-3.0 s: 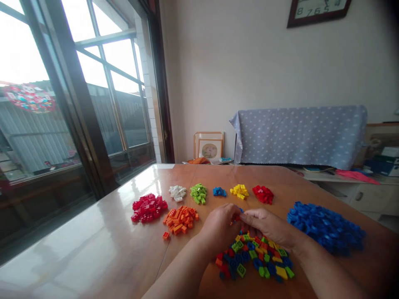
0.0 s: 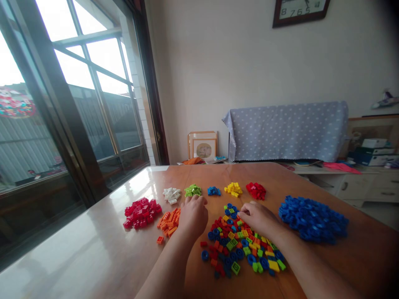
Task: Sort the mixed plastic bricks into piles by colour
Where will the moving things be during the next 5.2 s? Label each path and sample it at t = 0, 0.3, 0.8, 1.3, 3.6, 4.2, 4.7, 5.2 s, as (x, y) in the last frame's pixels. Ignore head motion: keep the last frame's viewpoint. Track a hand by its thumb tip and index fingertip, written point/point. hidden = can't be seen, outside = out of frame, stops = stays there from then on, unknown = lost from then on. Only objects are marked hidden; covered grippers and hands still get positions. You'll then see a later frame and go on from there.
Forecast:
pile of mixed-colour bricks: (240, 246) (240, 246) (240, 246) (240, 246) (240, 246) (258, 248) stops
small orange brick: hidden (241, 212) (227, 211) hidden hidden hidden hidden hidden
left hand: (203, 208)/(207, 206) (214, 215)/(219, 214) (230, 216)/(230, 209) (206, 221)/(203, 224) unknown
right hand: (241, 213)/(244, 216) (240, 215)/(242, 216) (233, 207)/(233, 211) (240, 201)/(239, 205) (262, 189)/(259, 193) (247, 220)/(247, 223) (252, 213)/(250, 213) (249, 218)/(246, 216)

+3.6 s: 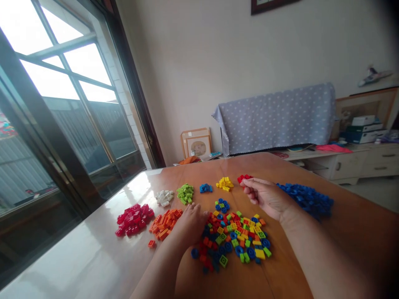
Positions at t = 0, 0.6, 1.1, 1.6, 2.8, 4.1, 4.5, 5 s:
pile of mixed-colour bricks: (233, 237) (244, 240) (246, 238) (245, 237) (233, 237) stops
right hand: (244, 182)/(243, 185) (234, 214)/(235, 216) (240, 206)/(239, 206) (238, 211)/(236, 209) (223, 206)/(222, 200) (234, 197)/(235, 202) stops

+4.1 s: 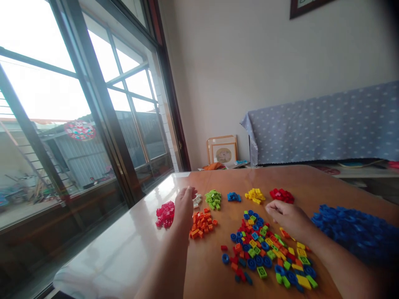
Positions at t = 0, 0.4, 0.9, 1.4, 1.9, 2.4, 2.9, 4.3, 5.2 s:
left hand: (191, 187)/(195, 190) (192, 202)/(196, 206) (184, 201)/(193, 206) (209, 216)/(205, 208) (217, 225)/(215, 215) (214, 225)/(211, 212) (214, 224)/(211, 216) (188, 198)/(198, 202) (187, 200)/(195, 206)

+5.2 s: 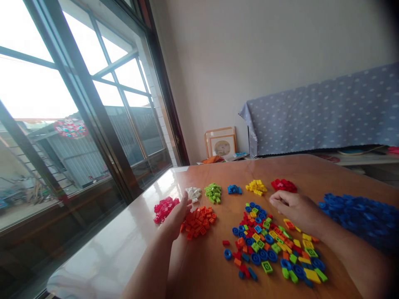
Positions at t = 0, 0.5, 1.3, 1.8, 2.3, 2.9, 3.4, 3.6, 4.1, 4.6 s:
small orange brick: hidden hidden hidden hidden hidden hidden (277, 229) (276, 226) (253, 227) hidden
right hand: (272, 202)/(275, 208) (272, 203)/(275, 208) (273, 203)/(275, 208) (273, 202)/(274, 207) (275, 201)/(275, 205) (284, 228)/(278, 226) (283, 235)/(281, 233) (282, 230)/(282, 230) (257, 225)/(257, 225) (267, 203)/(264, 203)

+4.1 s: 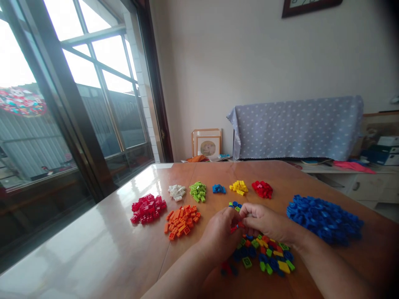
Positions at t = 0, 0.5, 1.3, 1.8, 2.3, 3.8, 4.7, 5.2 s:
small orange brick: hidden hidden (266, 223) (262, 217) (232, 216) hidden hidden hidden
small orange brick: hidden hidden hidden hidden hidden (258, 223) (237, 220) (212, 209)
left hand: (240, 231)/(241, 226) (199, 219)/(203, 219) (208, 215)/(212, 215) (219, 215)/(220, 214) (236, 226)/(236, 222) (217, 218)/(220, 216) (245, 230)/(240, 214) (215, 213)/(217, 211)
right hand: (241, 223)/(241, 223) (251, 202)/(248, 203) (266, 217)/(269, 217) (260, 214)/(264, 218) (235, 218)/(237, 225) (265, 229)/(256, 224) (248, 216)/(247, 219) (246, 212)/(243, 216)

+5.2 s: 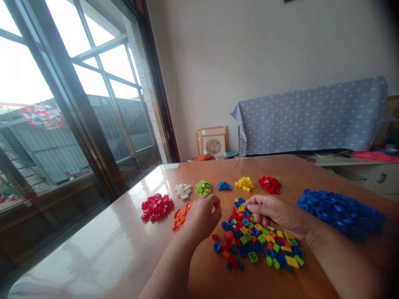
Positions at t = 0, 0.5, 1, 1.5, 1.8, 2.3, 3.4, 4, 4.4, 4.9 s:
left hand: (219, 209)/(221, 207) (194, 202)/(193, 203) (191, 198)/(193, 202) (208, 203)/(213, 200) (212, 206)/(218, 204) (233, 222)/(239, 220) (194, 204)/(194, 201) (203, 199)/(208, 196) (226, 222)/(230, 218) (225, 227)/(230, 223)
right hand: (250, 207)/(247, 211) (254, 201)/(253, 206) (260, 197)/(260, 202) (277, 231)/(269, 225) (278, 236)/(270, 229) (272, 233)/(272, 231) (247, 208)/(248, 213) (258, 200)/(256, 201) (248, 231)/(245, 223) (272, 225)/(265, 220)

